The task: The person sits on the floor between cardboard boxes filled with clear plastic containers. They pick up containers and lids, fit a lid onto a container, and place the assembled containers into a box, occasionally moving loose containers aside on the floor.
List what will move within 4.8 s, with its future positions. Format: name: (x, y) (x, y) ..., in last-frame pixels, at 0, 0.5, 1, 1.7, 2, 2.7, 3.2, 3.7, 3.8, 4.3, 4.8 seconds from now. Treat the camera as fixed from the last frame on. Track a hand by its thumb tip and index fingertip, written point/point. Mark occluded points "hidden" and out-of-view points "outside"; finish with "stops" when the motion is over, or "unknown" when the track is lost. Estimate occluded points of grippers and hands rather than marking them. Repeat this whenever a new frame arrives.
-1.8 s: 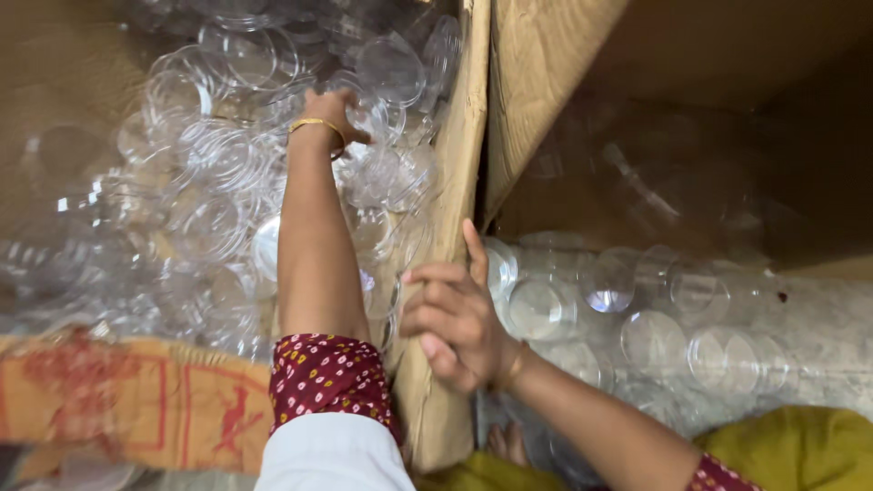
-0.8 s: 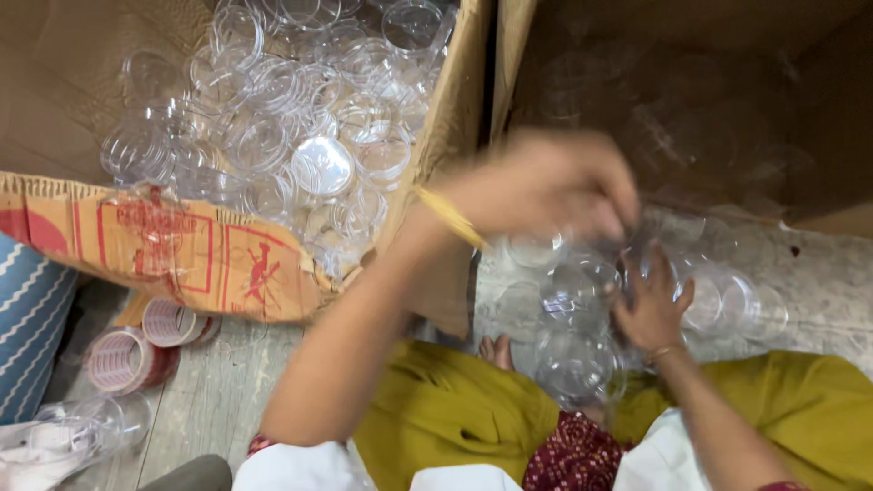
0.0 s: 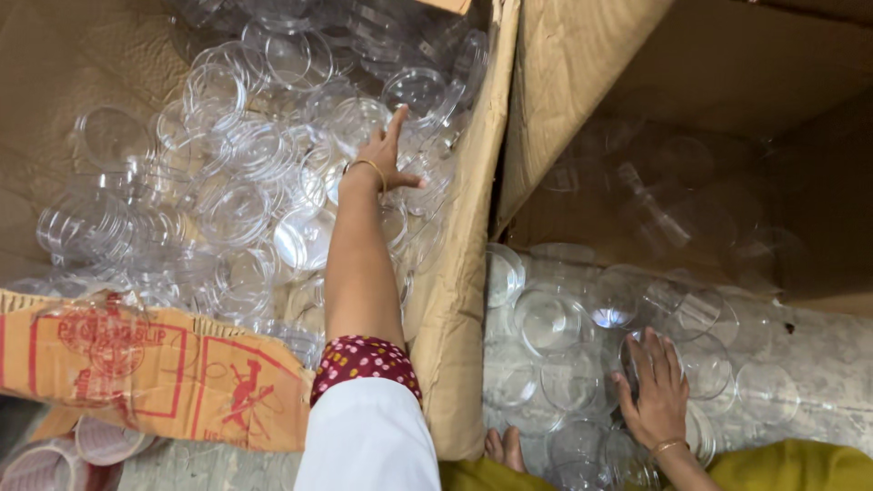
second bunch of clear lids: (389, 116) (395, 122) (406, 113) (395, 267) outside outside stops
clear lidded container: hidden hidden hidden hidden hidden hidden hidden outside (863, 349) outside hidden
left hand: (426, 189)/(406, 97) (436, 203)/(426, 119) (417, 158)/(426, 124) (315, 212)/(311, 190) (562, 427)/(586, 423) (506, 387)/(511, 354) (484, 399)/(488, 367) (493, 386)/(501, 356) stops
right hand: (617, 376)/(631, 337) (617, 375)/(632, 337) (615, 374)/(632, 336) (613, 344)/(612, 320) (843, 485)/(844, 472) outside outside (844, 394)/outside (824, 359)/outside outside outside

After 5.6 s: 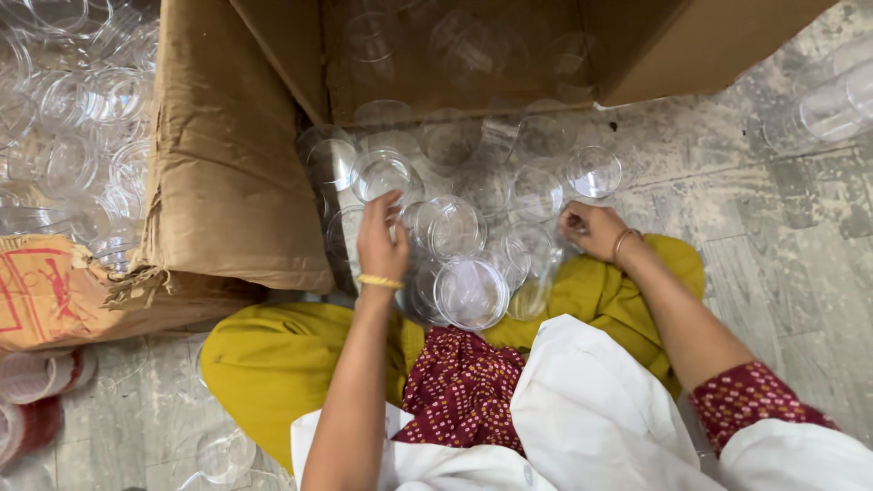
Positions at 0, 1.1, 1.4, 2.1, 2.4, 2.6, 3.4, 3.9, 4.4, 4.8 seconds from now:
clear plastic container: (543, 248) (525, 282) (525, 294) (544, 272) (810, 256) (811, 247) (682, 229) stops
clear round lid: (445, 228) (477, 274) (492, 293) (550, 276) (721, 234) (791, 235) (686, 226) stops
clear plastic container: hidden hidden hidden hidden hidden hidden hidden hidden (554, 115) (449, 188)
clear round lid: hidden hidden hidden hidden hidden hidden hidden hidden (442, 193) (417, 205)
left hand: (396, 225)/(398, 192) (448, 237)/(468, 213) (463, 249)/(477, 228) (459, 244)/(475, 220) (460, 249)/(445, 208) (369, 219)/(352, 186) (388, 215)/(385, 199) (397, 244)/(409, 232) (447, 206)/(426, 148) (395, 180)/(395, 150)
right hand: (565, 229)/(565, 221) (509, 320)/(533, 221) (506, 328)/(522, 230) (524, 321)/(568, 230) (614, 274)/(658, 248) (720, 246)/(782, 245) (579, 222)/(580, 209) (700, 197)/(717, 197) (555, 137)/(581, 127) (453, 221)/(469, 194)

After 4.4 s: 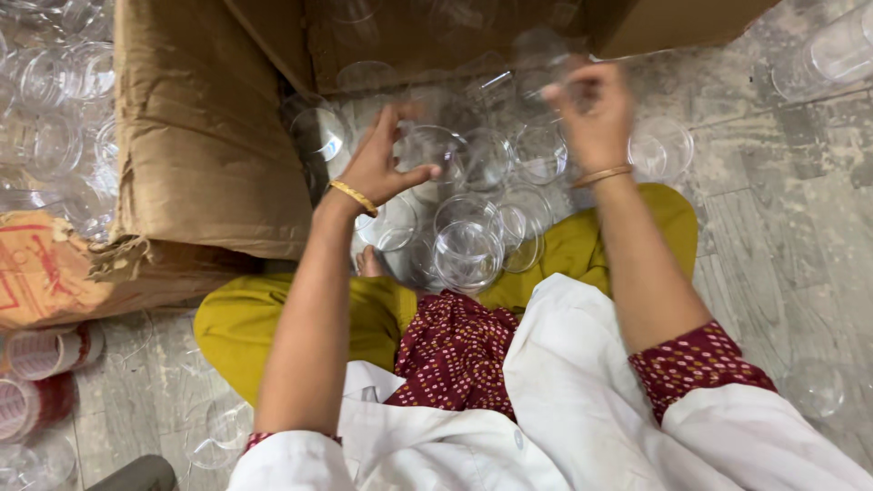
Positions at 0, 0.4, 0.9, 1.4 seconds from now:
clear plastic container: (546, 68) (438, 151) (477, 177) (477, 192)
clear round lid: (431, 157) (406, 171) (444, 181) (446, 195)
left hand: (436, 170)/(412, 110) (380, 143)/(382, 114) (424, 161)/(422, 138) (433, 166)/(439, 147)
right hand: (547, 92)/(574, 80) (443, 185)/(459, 156) (460, 227)/(471, 129) (466, 241)/(464, 148)

